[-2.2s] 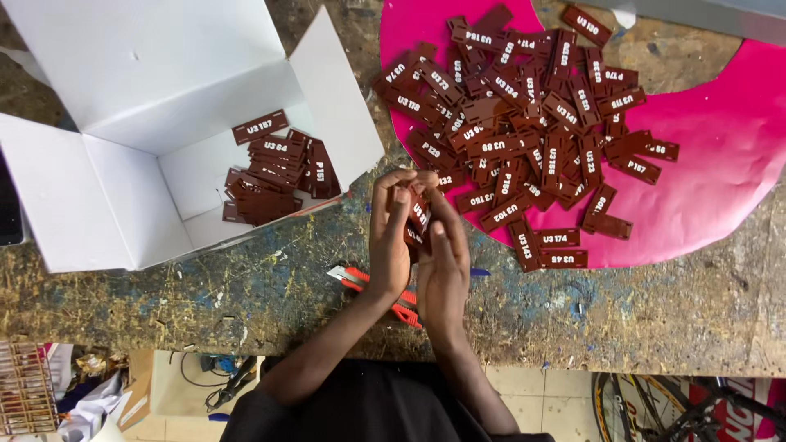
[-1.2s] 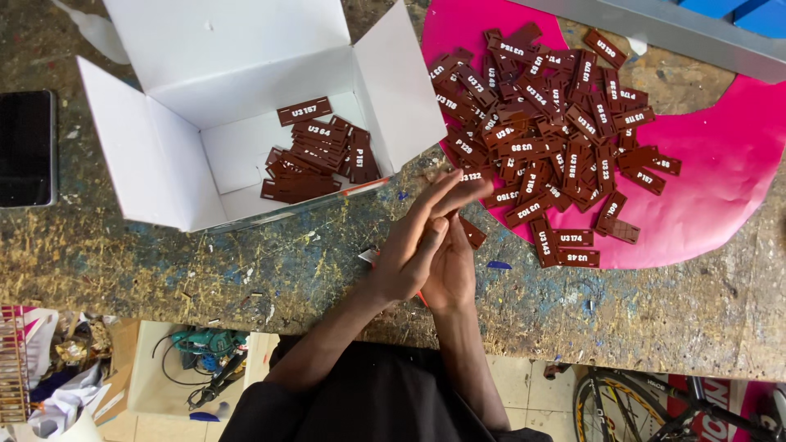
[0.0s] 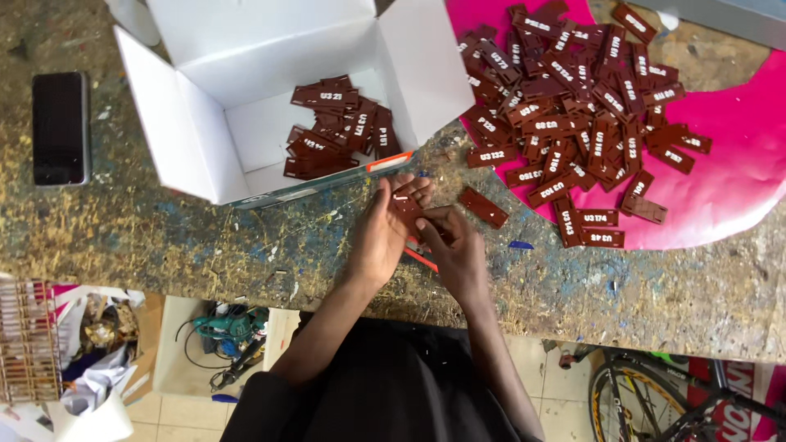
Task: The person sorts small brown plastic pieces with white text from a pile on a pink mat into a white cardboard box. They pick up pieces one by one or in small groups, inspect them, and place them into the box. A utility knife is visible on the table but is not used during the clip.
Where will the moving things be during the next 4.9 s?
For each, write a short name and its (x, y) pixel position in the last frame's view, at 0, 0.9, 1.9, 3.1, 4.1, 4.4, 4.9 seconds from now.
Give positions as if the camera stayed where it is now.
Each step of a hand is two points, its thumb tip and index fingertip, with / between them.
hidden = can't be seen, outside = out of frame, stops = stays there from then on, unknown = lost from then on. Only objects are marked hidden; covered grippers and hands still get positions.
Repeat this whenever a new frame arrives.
brown tag U3 40: (407, 211) (428, 219) (409, 223) (327, 128) hidden hidden hidden
brown tag U3 116: (483, 206) (483, 206) (483, 206) (482, 208) (465, 218) (453, 215) (454, 220)
left hand: (388, 186)/(411, 180) (416, 215)/(416, 200) (341, 218)/(343, 202) (295, 161)/(295, 138) (298, 137)/(301, 126) (316, 129)/(324, 131) (324, 121)/(328, 108)
right hand: (420, 228)/(420, 222) (438, 237)/(441, 221) (420, 234)/(422, 231) (470, 225)/(496, 201) (470, 218)/(467, 220) (459, 214)/(457, 218) (460, 220)/(455, 222)

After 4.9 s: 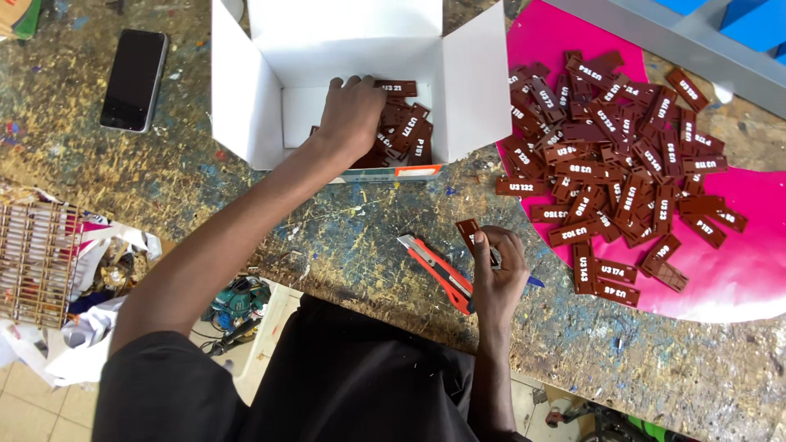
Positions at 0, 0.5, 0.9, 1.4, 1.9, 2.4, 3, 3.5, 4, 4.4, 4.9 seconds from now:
brown tag U3 116: (475, 241) (488, 246) (534, 257) (504, 234) (476, 212) (473, 191) (411, 214) (394, 300) (417, 300) (408, 299) (402, 246)
bunch of brown tags with U3 143: (583, 268) (583, 268) (583, 268) (583, 268) (583, 268) (592, 273) (603, 278) (578, 243) (575, 239) (589, 249) (561, 254)
left hand: (372, 123)/(378, 112) (369, 88)/(373, 82) (434, 262)/(454, 270) (497, 214)/(517, 212) (478, 189)/(504, 181) (477, 212)/(493, 218) (425, 178)/(406, 222) (428, 275)/(415, 262) (407, 306)/(404, 302) (401, 326)/(397, 292) (411, 281)/(439, 271)
right hand: (481, 242)/(476, 244) (490, 247)/(483, 247) (545, 262)/(542, 253) (530, 249)/(535, 234) (472, 287)/(518, 240) (548, 257)/(582, 243) (592, 285)/(610, 287) (555, 246)/(590, 259) (551, 246)/(565, 264) (579, 246)/(578, 266) (555, 250)/(557, 251)

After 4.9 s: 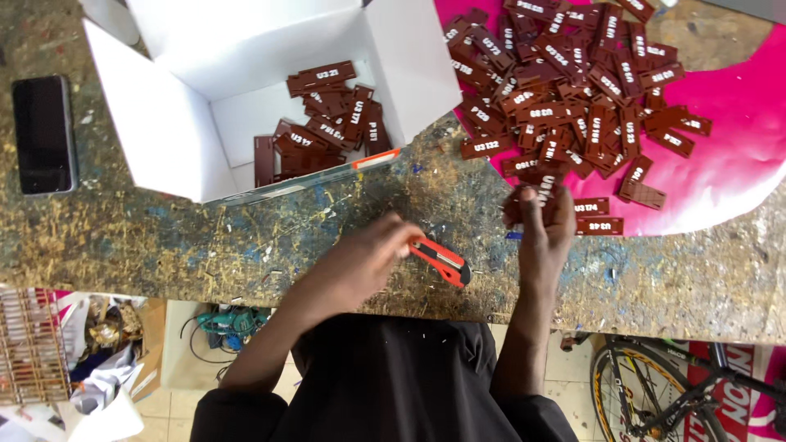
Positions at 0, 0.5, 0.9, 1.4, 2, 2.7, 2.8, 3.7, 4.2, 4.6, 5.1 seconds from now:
brown tag U3 116: (375, 225) (350, 167) (329, 117) stops
bunch of brown tags with U3 143: (536, 196) (495, 192) (475, 191) (522, 182) (475, 191) (395, 181) (338, 133) (328, 86) stops
brown tag U3 174: (588, 207) (588, 207) (588, 207) (588, 207) (588, 207) (588, 207) (588, 207) (593, 189) (602, 204) (593, 206) hidden
brown tag U3 48: (601, 227) (601, 227) (601, 227) (601, 227) (601, 227) (601, 227) (601, 227) (594, 195) (599, 210) (589, 211) hidden
left hand: (395, 263)/(420, 246) (348, 88)/(322, 84) (459, 196)/(468, 173) (450, 205)/(443, 143) (470, 193)/(475, 171) (430, 196)/(431, 186) (371, 158)/(361, 146) (486, 199)/(493, 189) (553, 144)/(553, 102) (528, 148)/(534, 127) (500, 79)/(512, 65)
right hand: (529, 194)/(531, 194) (492, 203)/(480, 187) (479, 205)/(458, 202) (522, 199)/(513, 189) (488, 202)/(481, 181) (557, 209)/(592, 191) (581, 227)/(621, 187) (584, 208)/(597, 195) (580, 223)/(600, 204) (567, 226)/(594, 215) (546, 136)/(607, 116)

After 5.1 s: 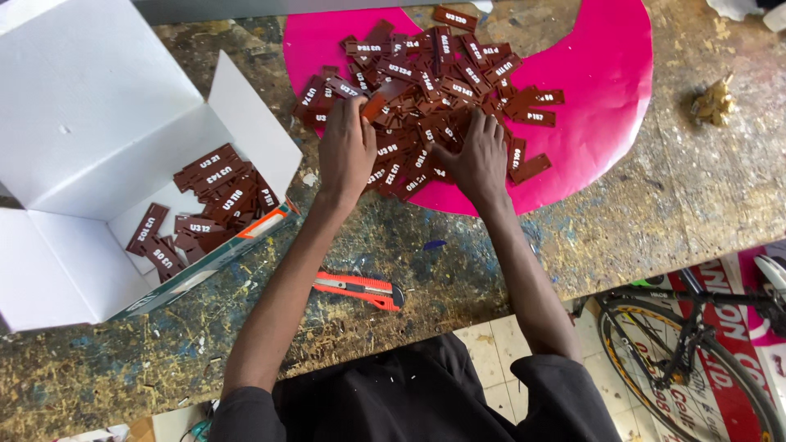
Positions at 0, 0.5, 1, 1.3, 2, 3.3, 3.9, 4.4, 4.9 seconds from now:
handful of brown tags: hidden (484, 119) (468, 119) (402, 153) (398, 162) (374, 130) (373, 133) (385, 148) (401, 148)
left hand: (362, 124)/(368, 110) (395, 176)/(388, 153) (386, 153)/(380, 147) (369, 126)/(383, 131) (360, 145)/(400, 144) (352, 113)/(357, 110) (377, 123)/(380, 124) (396, 153)/(399, 138) (408, 174)/(407, 148)
right hand: (429, 155)/(471, 122) (479, 126)/(500, 104) (473, 130)/(476, 117) (418, 151)/(423, 141) (422, 156)/(409, 133) (433, 148)/(426, 162) (464, 130)/(442, 160) (484, 132)/(448, 159) (428, 146)/(450, 148)

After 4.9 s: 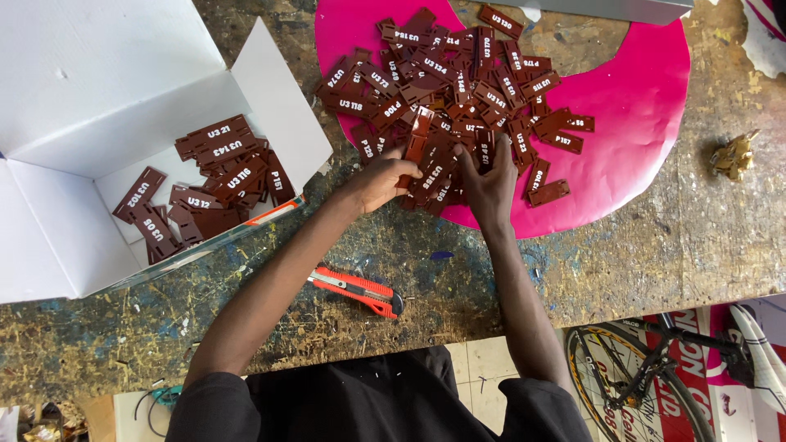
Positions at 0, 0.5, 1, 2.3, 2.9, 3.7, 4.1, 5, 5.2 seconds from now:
handful of brown tags: (421, 145) (429, 148) (431, 146) (354, 121) (270, 168) (207, 202) stops
stack of brown tags with U3 132: hidden hidden hidden (403, 203) (403, 203) (422, 186) (430, 182) (413, 169) (415, 171)
left hand: (430, 177)/(431, 148) (430, 192)/(440, 151) (435, 173)/(436, 146) (353, 121)/(382, 94) (213, 153)/(174, 121) (393, 216)/(395, 199) (400, 216)/(394, 197) (413, 171)/(408, 158) (406, 159)/(405, 145)
right hand: (456, 153)/(478, 158) (418, 176)/(465, 143) (460, 161)/(461, 160) (439, 174)/(439, 176) (418, 225)/(402, 189) (419, 188)/(427, 167) (426, 175)/(431, 158) (418, 187)/(434, 154) (425, 184)/(433, 154)

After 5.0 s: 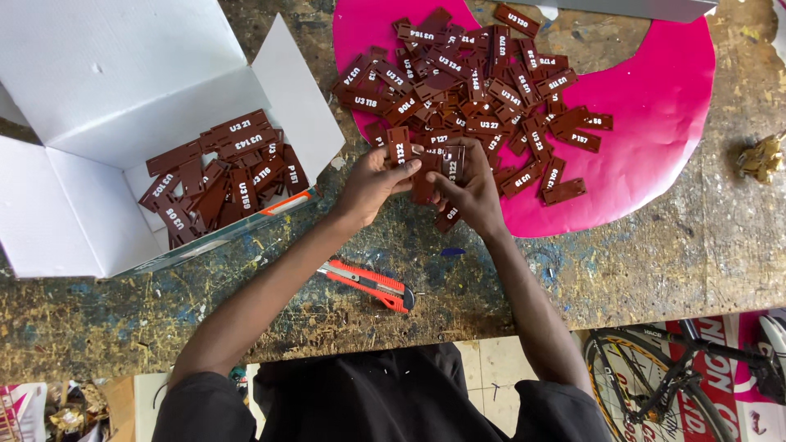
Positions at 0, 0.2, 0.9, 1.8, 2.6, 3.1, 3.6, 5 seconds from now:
stack of brown tags with U3 132: (425, 166) (427, 168) (457, 177) (385, 249) (366, 236) (370, 242) (352, 240) (186, 150)
left hand: (424, 168)/(420, 156) (417, 155)/(418, 143) (384, 181)/(395, 198) (377, 267)/(369, 235) (364, 238)/(369, 217) (344, 236)/(372, 222) (366, 254)/(365, 217) (190, 159)/(196, 143)
right hand: (429, 183)/(446, 151) (436, 180)/(444, 151) (458, 180)/(447, 151) (394, 265)/(411, 214) (379, 249)/(375, 206) (381, 239)/(389, 197) (422, 237)/(418, 219) (441, 237)/(455, 225)

